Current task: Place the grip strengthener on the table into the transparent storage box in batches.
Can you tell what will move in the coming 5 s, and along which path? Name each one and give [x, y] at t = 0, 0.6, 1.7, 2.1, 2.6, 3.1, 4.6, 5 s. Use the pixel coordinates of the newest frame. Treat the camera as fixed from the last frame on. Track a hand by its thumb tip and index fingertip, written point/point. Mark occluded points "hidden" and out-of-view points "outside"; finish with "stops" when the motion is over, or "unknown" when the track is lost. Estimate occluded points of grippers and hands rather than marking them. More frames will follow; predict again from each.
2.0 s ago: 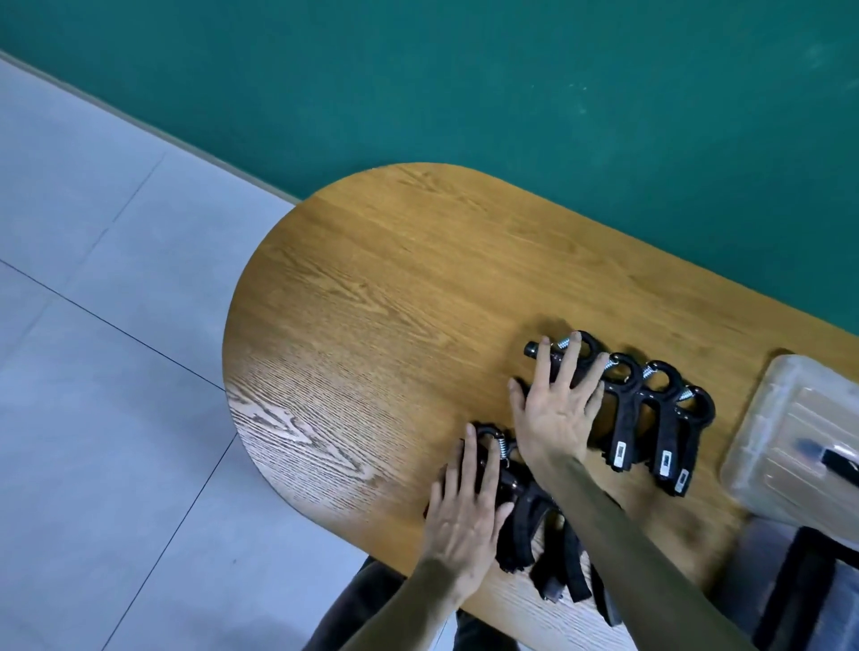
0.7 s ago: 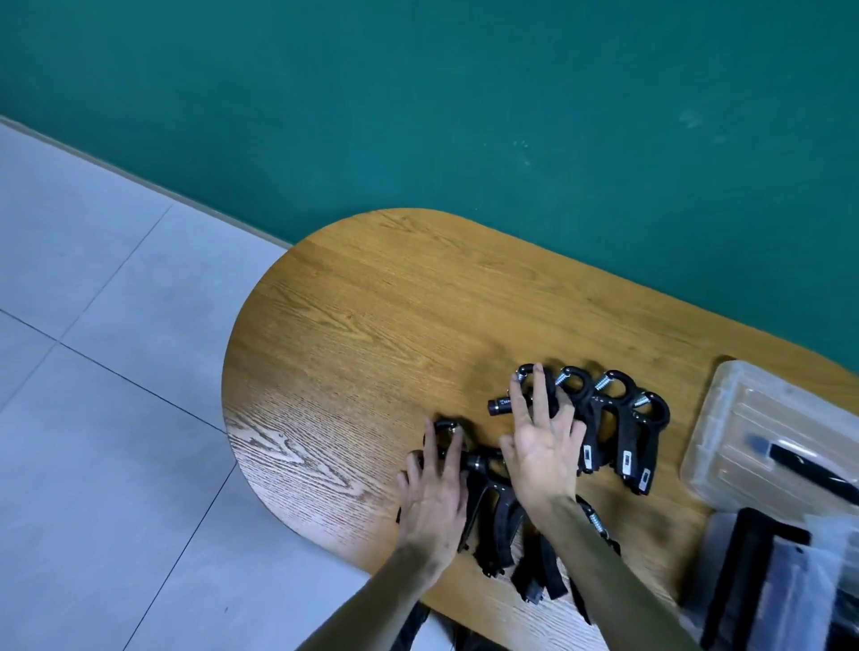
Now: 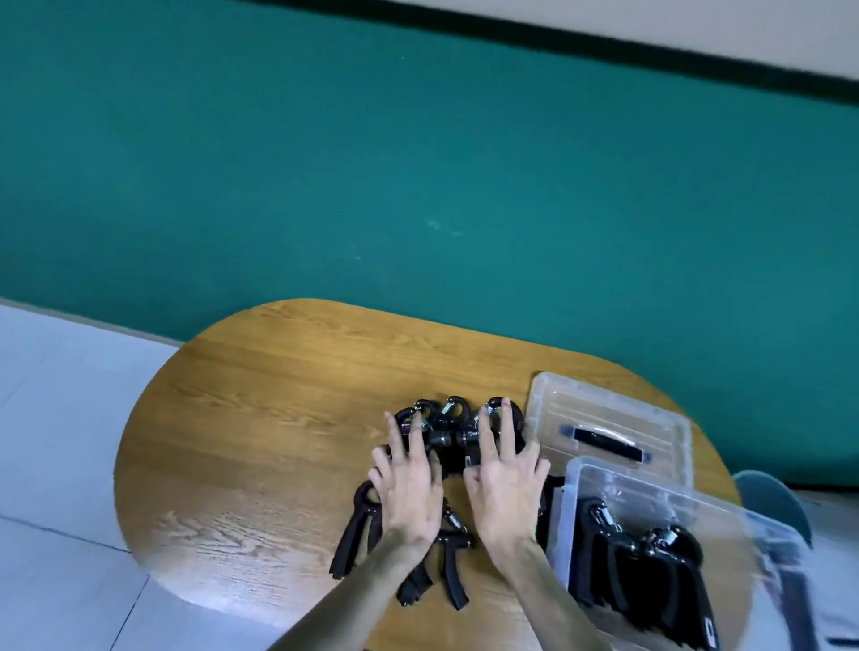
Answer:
black grip strengthener with counter: [498, 444] [654, 509] [694, 569] [688, 570] [698, 571] [707, 581] hidden hidden
black grip strengthener: [409, 451] [554, 486] [605, 540] [601, 542] [604, 541] [610, 543] hidden hidden
left hand: [423, 457]/[410, 411] [572, 500]/[559, 449] [616, 577]/[615, 510] [610, 573]/[613, 512] [625, 562]/[611, 510] [618, 538]/[629, 491] unknown
right hand: [479, 485]/[487, 421] [620, 543]/[645, 475] [663, 589]/[687, 536] [657, 597]/[678, 534] [658, 560]/[680, 534] [641, 541]/[649, 508] unknown

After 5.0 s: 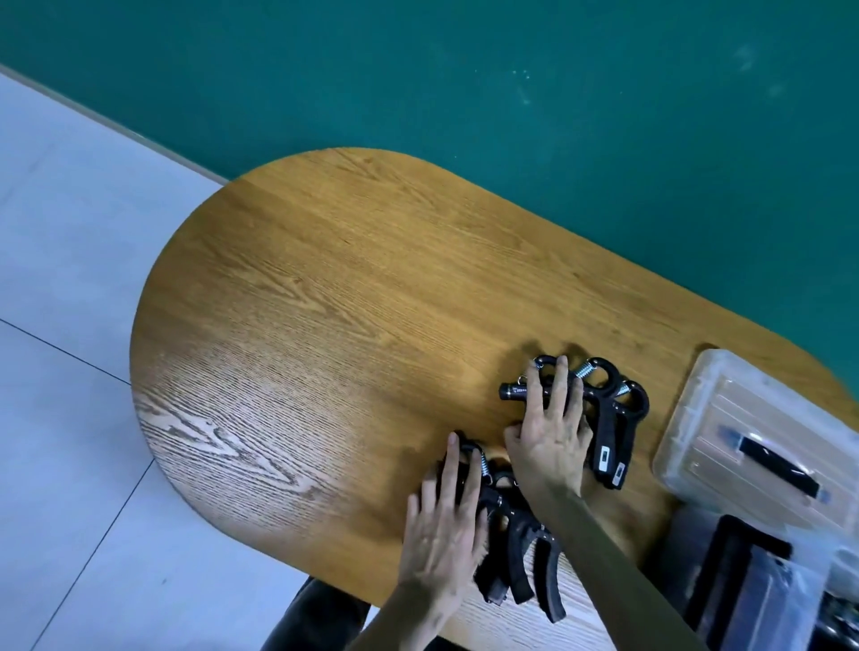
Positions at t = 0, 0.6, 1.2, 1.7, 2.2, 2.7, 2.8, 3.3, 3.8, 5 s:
black grip strengthener with counter: [547, 411] [548, 423] [632, 477] outside outside outside outside outside outside outside
black grip strengthener: [458, 492] [464, 486] [526, 482] [802, 550] outside outside outside [796, 624] [795, 626] [811, 639]

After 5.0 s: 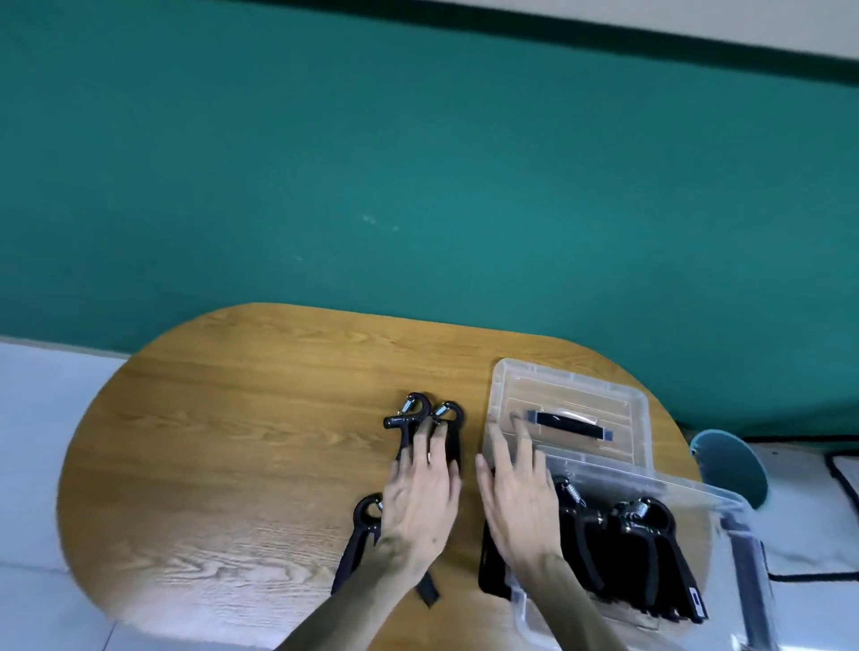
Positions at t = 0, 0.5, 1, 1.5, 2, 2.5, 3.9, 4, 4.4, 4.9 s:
black grip strengthener with counter: [413, 431] [413, 431] [413, 431] [411, 430] [418, 440] [427, 449] [668, 534] [667, 542] [652, 546] [650, 547]
black grip strengthener: [365, 541] [365, 541] [365, 541] [365, 538] [366, 538] [349, 515] [591, 522] [583, 526] [576, 525] [575, 525]
left hand: [453, 463]/[441, 426] [367, 480]/[353, 447] [383, 526]/[366, 504] [386, 541]/[364, 494] [392, 549]/[365, 498] [369, 505]/[345, 465] [612, 528]/[589, 472] [605, 531]/[582, 477] [596, 536]/[574, 483] [592, 535]/[575, 480]
right hand: [485, 459]/[496, 425] [408, 459]/[415, 424] [380, 469]/[397, 437] [395, 455]/[395, 405] [408, 461]/[404, 414] [411, 472]/[410, 424] [650, 562]/[675, 507] [648, 568]/[674, 513] [636, 570]/[657, 516] [632, 564]/[654, 514]

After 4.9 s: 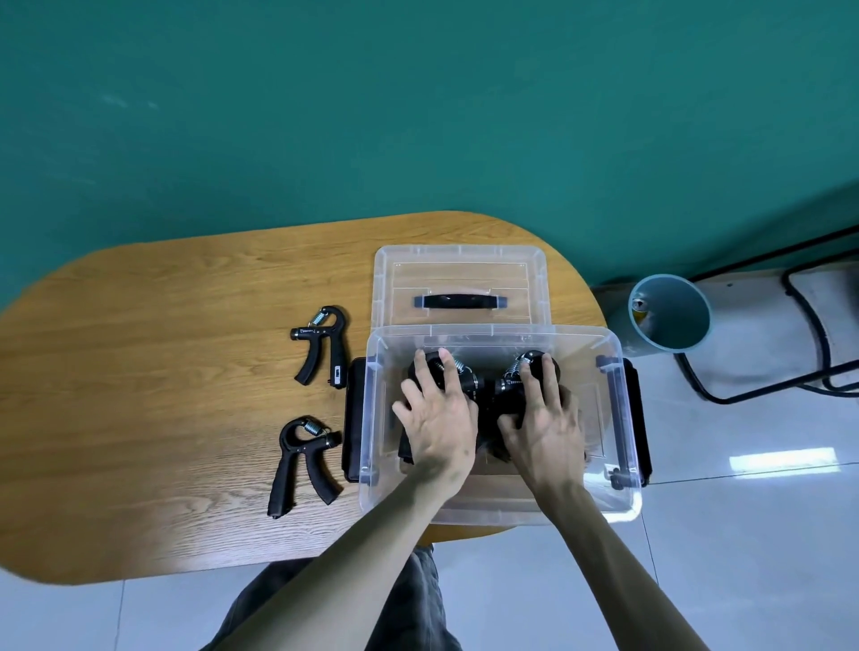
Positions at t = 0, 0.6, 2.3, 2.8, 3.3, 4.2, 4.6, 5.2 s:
black grip strengthener with counter: [322, 342] [322, 342] [322, 342] [317, 354] [311, 365] [317, 320] [443, 328] [526, 388]
black grip strengthener: [303, 459] [303, 459] [303, 459] [294, 462] [284, 465] [217, 366] [335, 357] [432, 392]
left hand: [459, 404]/[437, 354] [442, 377]/[414, 339] [323, 460]/[278, 416] unknown
right hand: [506, 422]/[527, 369] [478, 393]/[494, 351] [287, 367]/[289, 332] unknown

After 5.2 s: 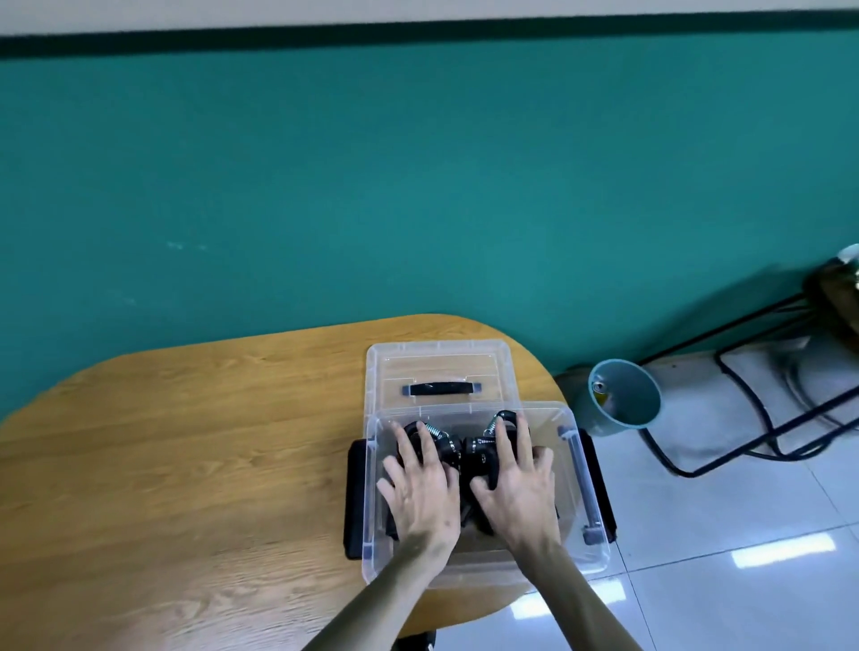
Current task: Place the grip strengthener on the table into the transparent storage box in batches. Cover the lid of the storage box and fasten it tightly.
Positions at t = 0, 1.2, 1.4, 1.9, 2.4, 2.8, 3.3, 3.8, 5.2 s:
black grip strengthener with counter: [502, 458] [506, 472] [507, 473] stops
transparent box lid with black handle: [442, 388] [442, 388] [442, 388] [442, 388] [442, 388] [442, 388] [442, 388] [443, 387] [446, 331]
left hand: [445, 468]/[416, 427] [448, 480]/[422, 431] [442, 491]/[424, 433] unknown
right hand: [479, 486]/[500, 428] [485, 509]/[500, 448] [487, 505]/[500, 446] unknown

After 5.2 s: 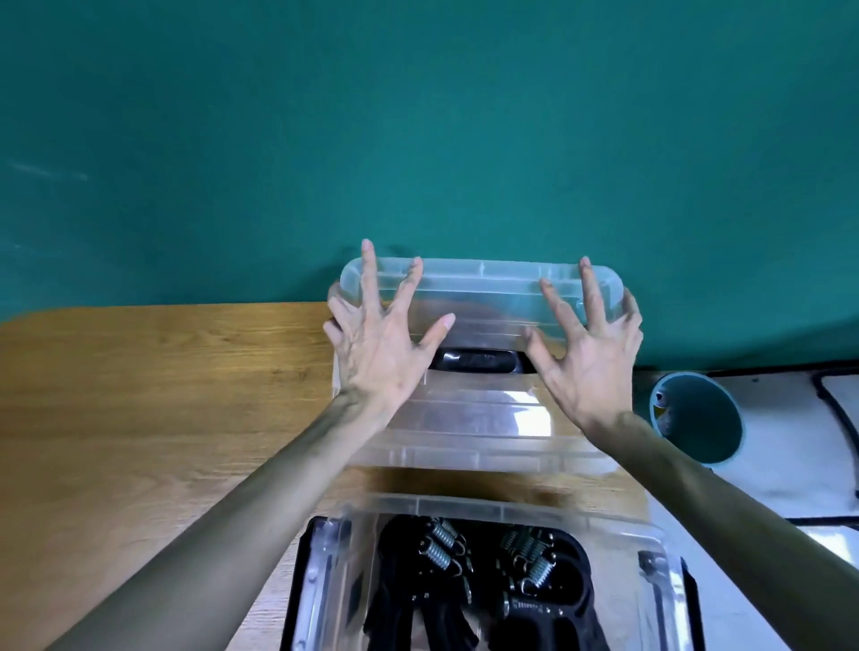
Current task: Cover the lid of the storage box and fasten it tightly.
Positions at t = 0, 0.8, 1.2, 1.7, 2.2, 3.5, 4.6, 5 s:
transparent box lid with black handle: [479, 361] [501, 451] [514, 648] outside outside outside stops
left hand: [449, 314]/[414, 260] [455, 369]/[395, 260] [473, 581]/[415, 475] [472, 632]/[418, 524] [464, 603]/[412, 505] outside/[351, 583] outside/[356, 612] outside/[386, 617]
right hand: [528, 327]/[548, 283] [599, 394]/[638, 321] [599, 600]/[617, 522] outside/[596, 570] [568, 627]/[587, 549] outside/[681, 609] outside/[629, 633] outside/[622, 632]

